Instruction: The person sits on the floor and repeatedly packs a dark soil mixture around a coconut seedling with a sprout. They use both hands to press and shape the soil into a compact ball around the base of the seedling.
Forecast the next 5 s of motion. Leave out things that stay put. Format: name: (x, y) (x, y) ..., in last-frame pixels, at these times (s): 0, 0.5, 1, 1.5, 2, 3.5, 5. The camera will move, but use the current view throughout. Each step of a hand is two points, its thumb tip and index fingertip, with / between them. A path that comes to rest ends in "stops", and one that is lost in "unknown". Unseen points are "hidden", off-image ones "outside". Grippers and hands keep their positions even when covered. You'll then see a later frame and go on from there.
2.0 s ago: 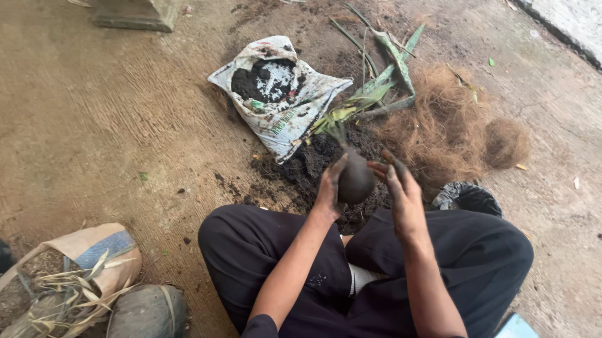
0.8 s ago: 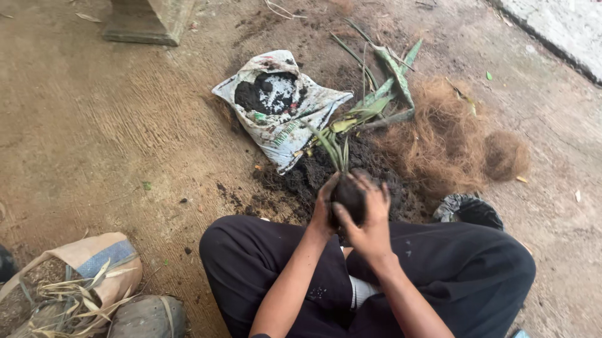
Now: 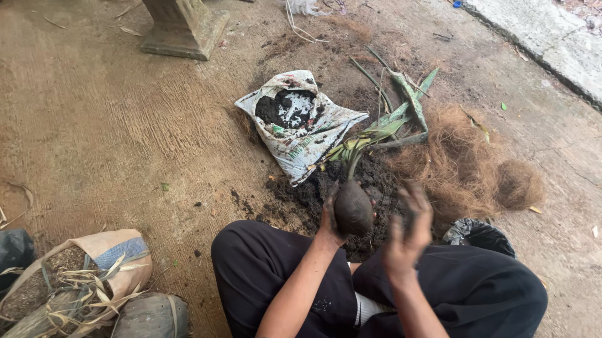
seedling with dark soil ball: (353, 207) (350, 205) (352, 207) (350, 203) (349, 203) (344, 203) (370, 211)
left hand: (334, 187)/(356, 189) (333, 186)/(351, 183) (335, 180)/(352, 184) (338, 187)/(357, 184) (326, 177)/(345, 182) (329, 189)/(340, 185) (378, 214)/(379, 205)
right hand: (394, 213)/(407, 189) (372, 197)/(373, 181) (399, 196)/(395, 180) (345, 207)/(353, 186) (384, 192)/(377, 181) (362, 211)/(369, 183) (387, 198)/(373, 193)

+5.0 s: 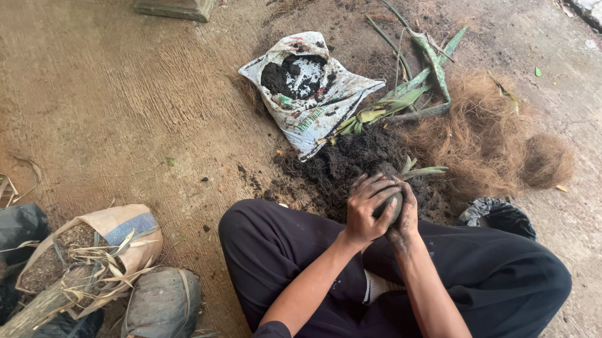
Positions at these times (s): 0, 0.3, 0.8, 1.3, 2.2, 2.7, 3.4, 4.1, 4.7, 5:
seedling with dark soil ball: (386, 195) (394, 196) (384, 200) (391, 195) (345, 179) (342, 180) (340, 181) (334, 174) (339, 184) (332, 184)
left hand: (395, 200)/(397, 189) (387, 209)/(380, 179) (365, 181)/(382, 168) (373, 174)/(382, 171) (325, 164)/(347, 162) (306, 164)/(332, 151) (314, 165)/(337, 158) (309, 164)/(330, 156) (310, 168)/(342, 163) (297, 163)/(324, 157)
right hand: (405, 180)/(390, 175) (414, 179)/(400, 175) (419, 179)/(403, 169) (433, 185)/(409, 171) (367, 178)/(411, 146) (331, 176)/(344, 157) (326, 176)/(340, 159) (322, 177)/(344, 147) (350, 175)/(362, 150) (371, 163)/(351, 153)

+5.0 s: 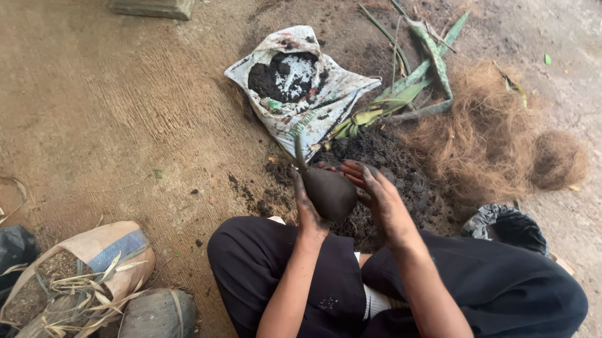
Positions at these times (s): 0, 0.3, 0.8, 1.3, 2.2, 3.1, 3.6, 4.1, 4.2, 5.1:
seedling with dark soil ball: (330, 193) (338, 197) (349, 202) (335, 190) (323, 181) (318, 183) (322, 187) stops
left hand: (293, 173)/(321, 165) (321, 180)/(323, 174) (331, 185)/(342, 171) (318, 170)/(326, 166) (302, 162)/(309, 157) (298, 165)/(306, 162) (301, 173)/(309, 170) stops
right hand: (369, 174)/(349, 163) (363, 172)/(338, 170) (382, 190)/(362, 183) (388, 189)/(382, 182) (352, 225)/(353, 193) (371, 196)/(397, 168) (370, 200)/(392, 180) (368, 198)/(387, 190) (367, 198)/(388, 189) (389, 177)/(397, 180)

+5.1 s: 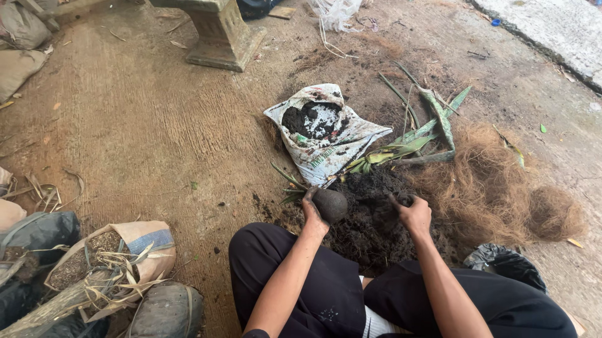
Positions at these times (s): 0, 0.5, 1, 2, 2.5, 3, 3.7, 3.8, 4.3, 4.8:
left hand: (313, 190)/(319, 190) (314, 189)/(320, 190) (315, 189)/(322, 191) (316, 189)/(321, 190) (321, 184)/(328, 185) (323, 179)/(328, 180) (321, 182)/(327, 181) (321, 181)/(327, 182) (320, 183)/(328, 182) (325, 189)/(333, 190)
right hand: (391, 199)/(400, 204) (400, 186)/(399, 192) (403, 175)/(397, 172) (431, 171)/(415, 173) (397, 177)/(386, 187) (401, 179)/(401, 175) (438, 156)/(437, 147) (453, 152)/(450, 145) (402, 191)/(383, 165) (368, 210)/(369, 189)

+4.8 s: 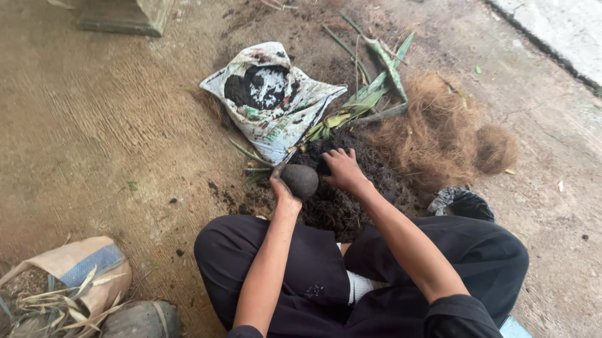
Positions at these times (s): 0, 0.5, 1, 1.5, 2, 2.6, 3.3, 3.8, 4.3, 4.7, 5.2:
seedling with dark soil ball: (299, 180) (300, 184) (318, 169) (320, 165) (321, 166) (321, 167) (324, 164) (338, 163) (333, 163) (334, 168) (327, 169)
left hand: (281, 163)/(289, 163) (284, 169)/(290, 167) (302, 149)/(312, 147) (302, 148)/(309, 147) (304, 148)/(309, 146) (305, 148)/(310, 152) (309, 145)/(314, 142) (326, 145)/(332, 147) (312, 139)/(329, 143) (316, 140)/(335, 148) (309, 143)/(327, 148)
right hand: (328, 178)/(326, 157) (393, 140)/(368, 147) (385, 138)/(366, 157) (391, 136)/(365, 149) (388, 136)/(373, 147) (391, 142)/(380, 143) (396, 124)/(373, 136) (358, 139)/(355, 127) (345, 159)/(346, 135) (330, 167)/(326, 155) (323, 172)/(324, 154)

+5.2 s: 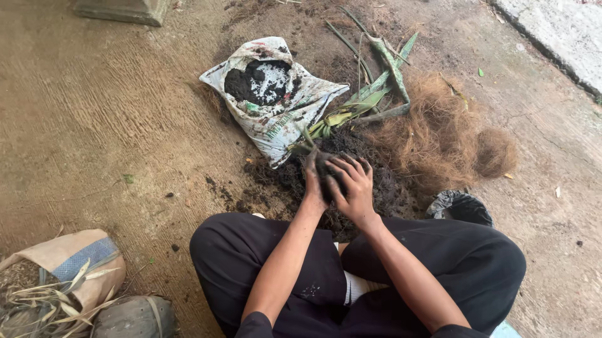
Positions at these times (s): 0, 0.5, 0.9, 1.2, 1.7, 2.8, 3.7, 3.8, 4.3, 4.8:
seedling with dark soil ball: (330, 176) (346, 175) (335, 171) (344, 176) (357, 172) (355, 166) (333, 168) (332, 164) (341, 169) (354, 176)
left hand: (312, 147)/(331, 153) (327, 143)/(334, 158) (311, 148)/(333, 151) (316, 153)/(323, 145) (293, 149)/(316, 140) (309, 148)/(327, 140) (319, 146)/(337, 145) (314, 146)/(332, 145) (326, 150)/(333, 147) (372, 186)/(371, 164)
right hand: (327, 179)/(328, 160) (361, 155)/(342, 156) (355, 154)/(354, 151) (346, 164)/(342, 160) (365, 152)/(358, 152) (356, 154)/(361, 146) (327, 171)/(330, 147) (332, 175)/(340, 146) (378, 153)/(371, 138) (373, 157)/(358, 154)

